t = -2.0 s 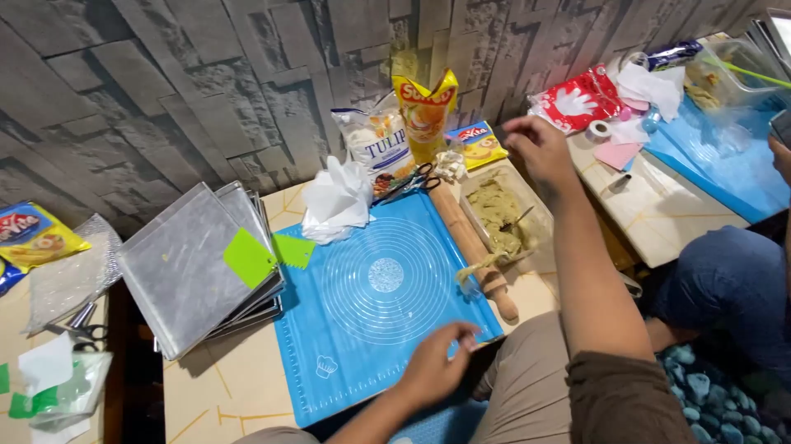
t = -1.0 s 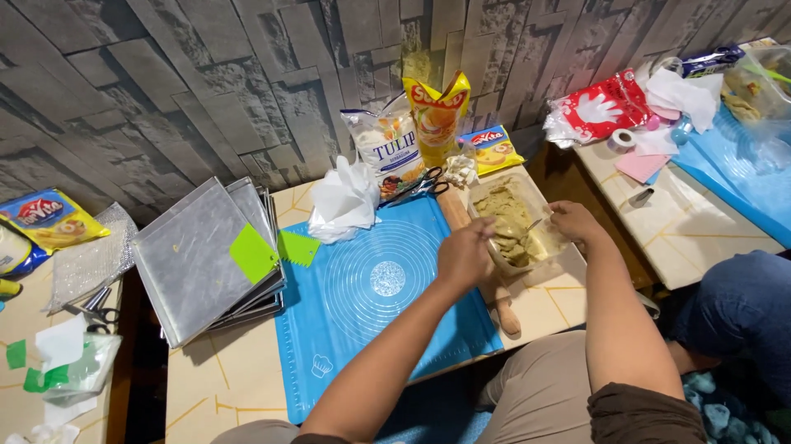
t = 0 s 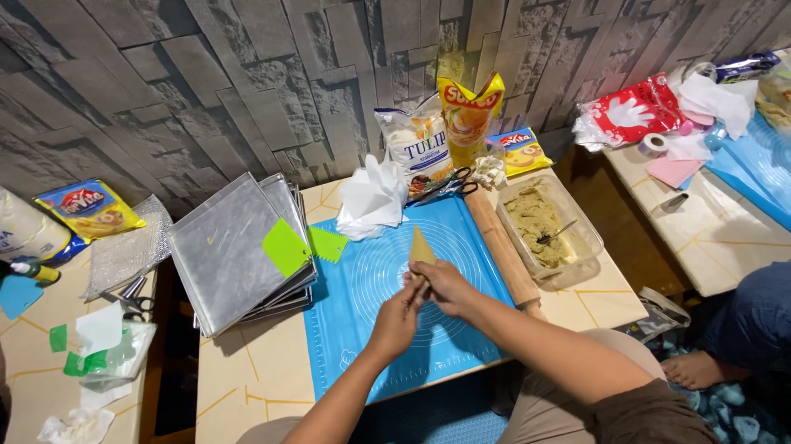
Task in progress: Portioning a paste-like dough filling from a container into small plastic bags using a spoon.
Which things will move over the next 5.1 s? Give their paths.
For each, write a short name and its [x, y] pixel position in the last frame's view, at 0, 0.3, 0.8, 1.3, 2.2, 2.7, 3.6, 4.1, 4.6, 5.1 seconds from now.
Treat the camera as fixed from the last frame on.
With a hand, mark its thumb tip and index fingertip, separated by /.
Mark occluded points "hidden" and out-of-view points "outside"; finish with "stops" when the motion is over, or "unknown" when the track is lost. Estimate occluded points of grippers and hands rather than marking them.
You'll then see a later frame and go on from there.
clear plastic container of dough: [548, 226] [548, 226] [548, 226] [548, 226] [508, 219] [397, 300] stops
dough-filled plastic piping bag: [420, 257] [452, 232] [451, 233] [452, 240] stops
metal spoon: [555, 233] [555, 233] [555, 233] [555, 233] [521, 228] [409, 305] [410, 297] [404, 278] [402, 279] [393, 249]
left hand: [418, 304]/[422, 281] [430, 324]/[437, 304] [436, 339]/[446, 321] [420, 327]/[424, 304] [364, 288]/[374, 274] [347, 285]/[346, 289] [347, 297]/[341, 280] stops
right hand: [414, 264]/[410, 271] [448, 242]/[464, 228] [445, 240]/[471, 240] [583, 197]/[584, 201] [551, 193]/[555, 192] [425, 266]/[422, 264] [428, 283]/[418, 278] [433, 274]/[416, 265] [428, 285]/[429, 285] [432, 252]/[422, 251]

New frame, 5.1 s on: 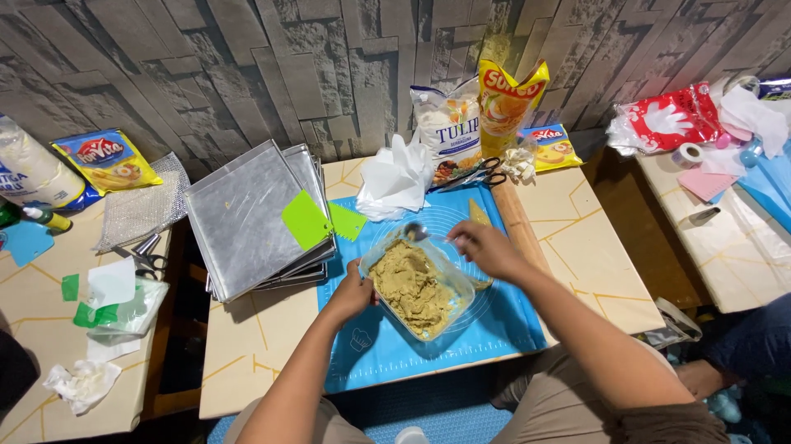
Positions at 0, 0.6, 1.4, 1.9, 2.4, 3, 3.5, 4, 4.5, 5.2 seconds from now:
metal spoon: [421, 233] [411, 284] [410, 282] [422, 243] [422, 244] [420, 246] [418, 253] [403, 269] [429, 287] [406, 267]
right hand: [460, 240]/[450, 238] [430, 280]/[432, 282] [436, 277]/[425, 269] [448, 278]/[433, 255] [446, 269]/[439, 263] [434, 261]/[436, 265] [425, 251]/[418, 250] [417, 276]/[411, 279] [465, 287]/[453, 291] [429, 255]/[426, 256]

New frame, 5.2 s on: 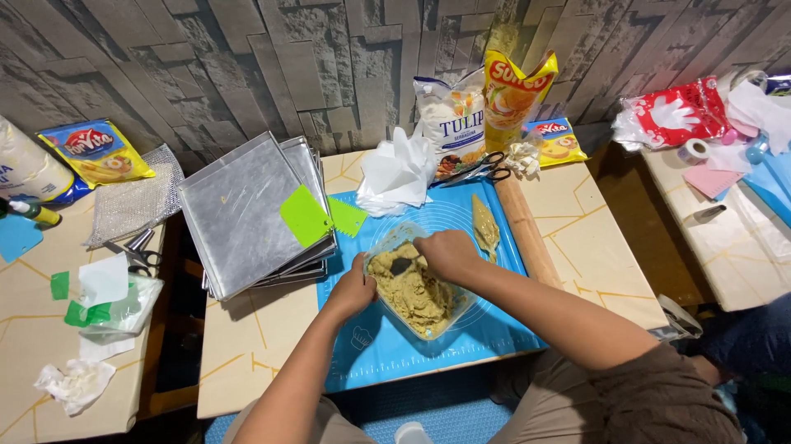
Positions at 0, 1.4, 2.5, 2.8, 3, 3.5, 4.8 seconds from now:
metal spoon: [405, 263] [433, 318] [412, 258] [422, 256] [413, 256] [422, 282] [434, 318]
right hand: [429, 250]/[425, 251] [448, 312]/[459, 316] [438, 262]/[432, 271] [452, 253]/[450, 256] [441, 256]/[432, 257] [449, 284]/[436, 282] [464, 311]/[452, 315]

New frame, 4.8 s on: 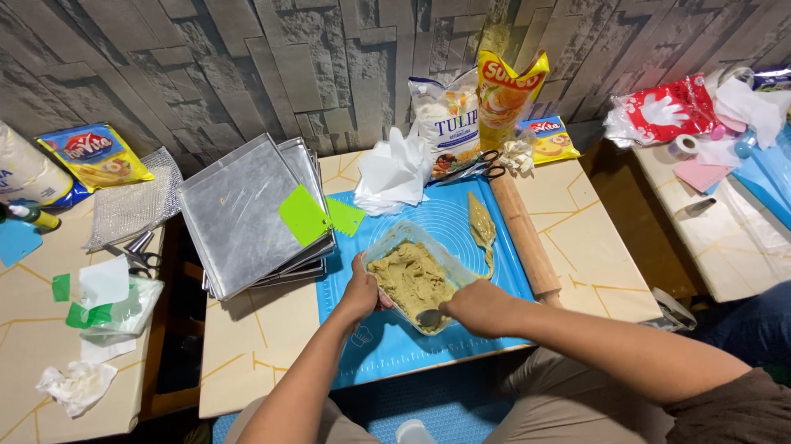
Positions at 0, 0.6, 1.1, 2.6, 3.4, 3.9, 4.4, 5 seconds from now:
metal spoon: [434, 316] [403, 267] [432, 318] [406, 293] [416, 245] [423, 283] [441, 314] [411, 253]
right hand: [463, 308]/[452, 312] [428, 272]/[424, 274] [455, 310]/[452, 314] [432, 281]/[421, 287] [433, 242]/[435, 243] [446, 292]/[441, 286] [460, 307]/[450, 310] [429, 269]/[425, 268]

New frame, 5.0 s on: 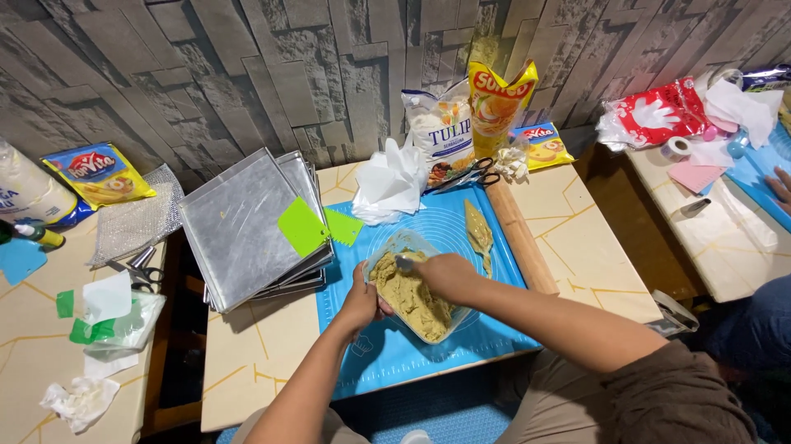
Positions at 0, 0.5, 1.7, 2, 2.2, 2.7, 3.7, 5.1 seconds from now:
metal spoon: [408, 263] [425, 319] [410, 308] [427, 312] [433, 276] [407, 258] [420, 316] [404, 249]
right hand: [425, 277]/[423, 277] [450, 308]/[451, 319] [431, 304]/[436, 309] [453, 296]/[449, 303] [465, 266]/[445, 267] [418, 249]/[416, 252] [452, 310]/[449, 317] [419, 249]/[418, 248]

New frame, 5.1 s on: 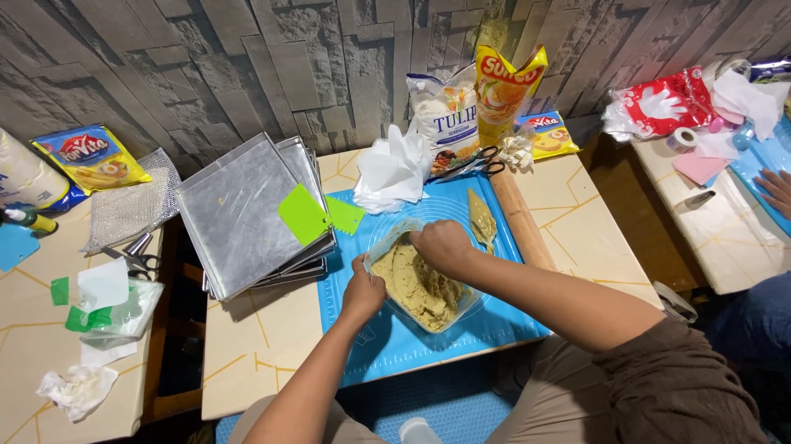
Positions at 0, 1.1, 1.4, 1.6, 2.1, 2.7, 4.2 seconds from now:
clear plastic container of dough: [421, 279] [419, 275] [421, 273] [419, 274] [423, 270] [447, 242] [464, 266]
dough-filled plastic piping bag: [482, 221] [482, 221] [482, 221] [483, 218] [511, 207] [560, 196] [423, 242]
metal spoon: [408, 238] [433, 265] [445, 267] [445, 267] [445, 267] [469, 232] hidden
left hand: [374, 279]/[361, 257] [377, 277]/[364, 261] [379, 276]/[367, 277] [383, 277]/[370, 279] [383, 273]/[378, 272] [409, 253]/[403, 254] [409, 257]/[418, 254]
right hand: [424, 238]/[423, 238] [443, 258]/[441, 250] [490, 218]/[496, 217] [478, 244]/[496, 246] [523, 199]/[517, 204] [593, 190]/[584, 196] [446, 221]/[438, 220]

